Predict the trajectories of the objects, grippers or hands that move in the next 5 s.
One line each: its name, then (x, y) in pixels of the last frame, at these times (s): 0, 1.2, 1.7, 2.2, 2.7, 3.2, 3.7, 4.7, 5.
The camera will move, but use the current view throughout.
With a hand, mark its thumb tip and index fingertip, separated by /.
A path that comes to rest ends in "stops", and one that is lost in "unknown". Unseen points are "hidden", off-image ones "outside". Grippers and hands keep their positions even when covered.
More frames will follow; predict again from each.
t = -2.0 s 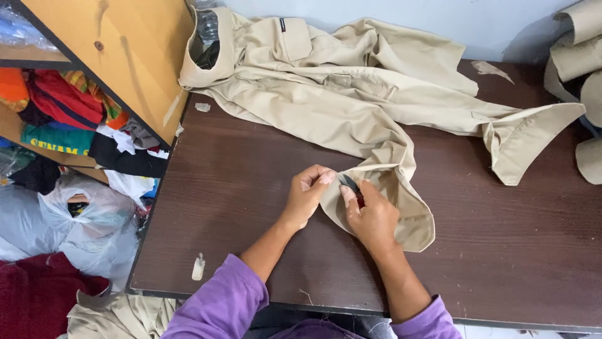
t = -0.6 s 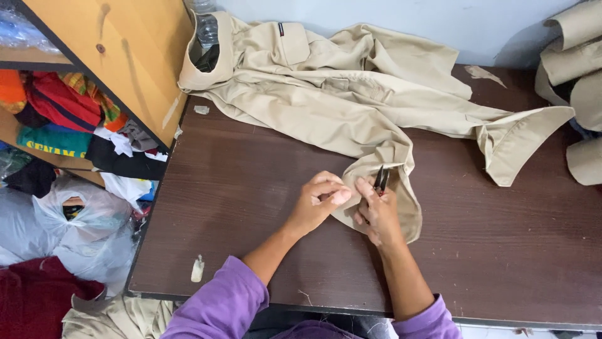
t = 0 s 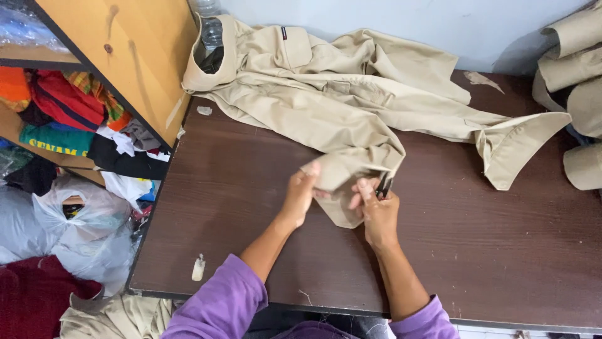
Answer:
beige long-sleeved shirt: (340, 96) (345, 95) (352, 91) (343, 94) (341, 96) stops
black thread snips: (384, 186) (387, 168) (414, 167) (374, 184) (347, 193) (375, 193) (372, 194) (347, 214) (356, 189)
left hand: (319, 164)/(324, 165) (357, 214)/(351, 187) (359, 215)/(348, 195) (322, 166)/(324, 170) (326, 170)/(324, 167) (327, 181)/(323, 169) (341, 191)/(337, 171) (336, 184)/(328, 171) (332, 181)/(324, 167)
right hand: (363, 178)/(356, 188) (369, 161)/(368, 159) (400, 156)/(393, 167) (367, 186)/(363, 184) (337, 198)/(343, 177) (351, 187)/(349, 179) (358, 188)/(356, 189) (339, 217)/(336, 212) (348, 196)/(356, 192)

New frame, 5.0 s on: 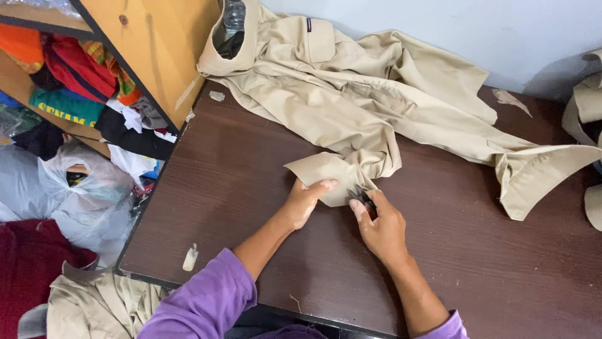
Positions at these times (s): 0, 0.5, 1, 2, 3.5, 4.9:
black thread snips: (363, 198) (365, 199) (371, 208) (380, 210) (376, 213) (368, 201)
left hand: (339, 186)/(333, 169) (344, 195)/(337, 177) (343, 192)/(341, 181) (357, 197)/(355, 186) stops
right hand: (354, 203)/(362, 200) (356, 199)/(363, 200) (359, 196)/(364, 196) (374, 200)/(369, 196) (372, 201)/(365, 197) (358, 202)/(368, 207)

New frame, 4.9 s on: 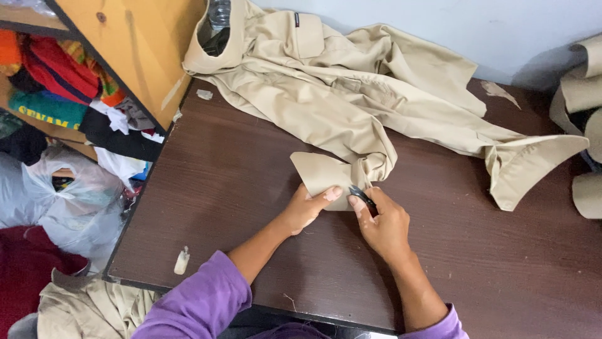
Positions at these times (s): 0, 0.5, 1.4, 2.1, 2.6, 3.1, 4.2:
beige long-sleeved shirt: (344, 92) (349, 91) (366, 90) (371, 100) (387, 102) (412, 118) (405, 121)
black thread snips: (361, 197) (361, 199) (463, 175) (487, 187) (491, 197) (441, 238) outside
left hand: (347, 192)/(346, 182) (346, 188)/(338, 176) (328, 209)/(323, 185) unknown
right hand: (352, 198)/(361, 203) (350, 200)/(360, 194) (449, 179)/(472, 163) (481, 189)/(493, 183) (487, 194)/(490, 197) (439, 245)/(443, 235) outside

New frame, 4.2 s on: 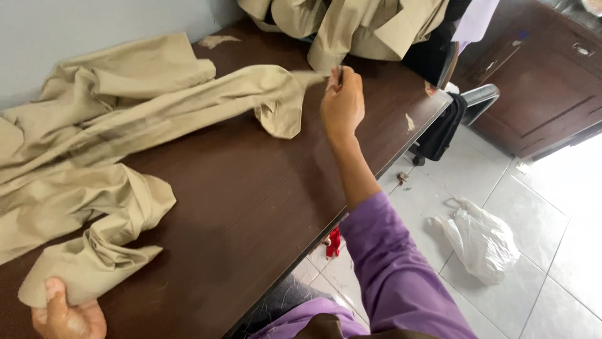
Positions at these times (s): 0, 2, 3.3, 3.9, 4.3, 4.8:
beige long-sleeved shirt: (99, 141) (92, 159) (67, 168) (46, 174) (28, 180) (24, 180)
black thread snips: (339, 79) hidden (265, 248) (242, 290) (195, 304) (213, 298)
left hand: (53, 280)/(49, 262) (195, 312)/(174, 304) (193, 312)/(198, 329) (159, 319)/(163, 307) (171, 323)/(181, 321) (162, 330)/(174, 336)
right hand: (332, 91)/(326, 82) (359, 247)/(359, 242) (245, 259)/(240, 247) (220, 305)/(219, 305) (179, 308)/(171, 306) (191, 322)/(212, 327)

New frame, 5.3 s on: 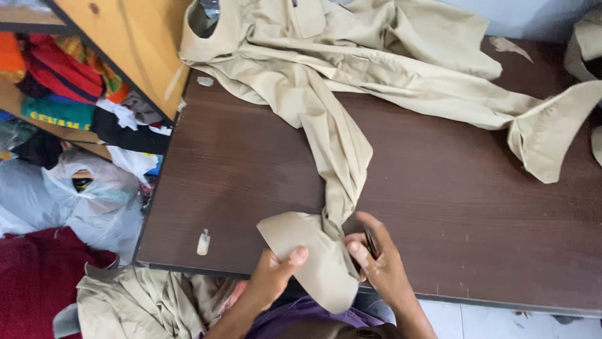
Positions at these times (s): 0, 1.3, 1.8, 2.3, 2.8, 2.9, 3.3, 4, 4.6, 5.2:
beige long-sleeved shirt: (346, 73) (356, 133) (343, 143) (347, 140) (335, 141) (337, 141) (377, 133) (552, 21) (455, 99) (435, 94)
black thread snips: (371, 243) hidden (531, 250) (420, 237) (471, 122) (441, 122) outside (551, 204) (413, 250) (497, 251)
left hand: (307, 253)/(314, 245) (209, 161)/(159, 130) (135, 177)/(130, 172) (209, 212)/(176, 187) (270, 230)/(257, 197) (267, 223)/(267, 201) (230, 184)/(225, 172) (251, 39)/(248, 27) (406, 165)/(391, 176) (367, 59)/(369, 58)
right hand: (350, 245)/(356, 217) (581, 219)/(569, 206) (510, 247)/(521, 263) (407, 234)/(405, 229) (464, 134)/(461, 113) (446, 127)/(451, 107) outside outside (410, 251)/(413, 232) (462, 241)/(464, 246)

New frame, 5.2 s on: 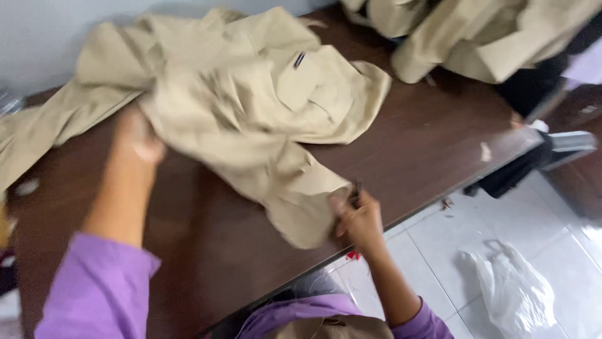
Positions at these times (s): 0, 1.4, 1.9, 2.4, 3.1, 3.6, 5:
beige long-sleeved shirt: (245, 99) (228, 110) (235, 91) (222, 78) (230, 77) (252, 69) (248, 71)
black thread snips: (355, 196) hidden (311, 125) (333, 143) (211, 191) (216, 202) (227, 178)
left hand: (173, 95)/(180, 91) (188, 236)/(189, 210) (214, 282)/(209, 261) (170, 188)/(179, 171) (188, 183)/(200, 175) (185, 188)/(193, 179) (186, 193)/(177, 172)
right hand: (329, 203)/(333, 205) (393, 139)/(416, 120) (310, 135)/(308, 116) (322, 139)/(318, 133) (192, 185)/(186, 179) (200, 194)/(196, 196) (202, 180)/(201, 174)

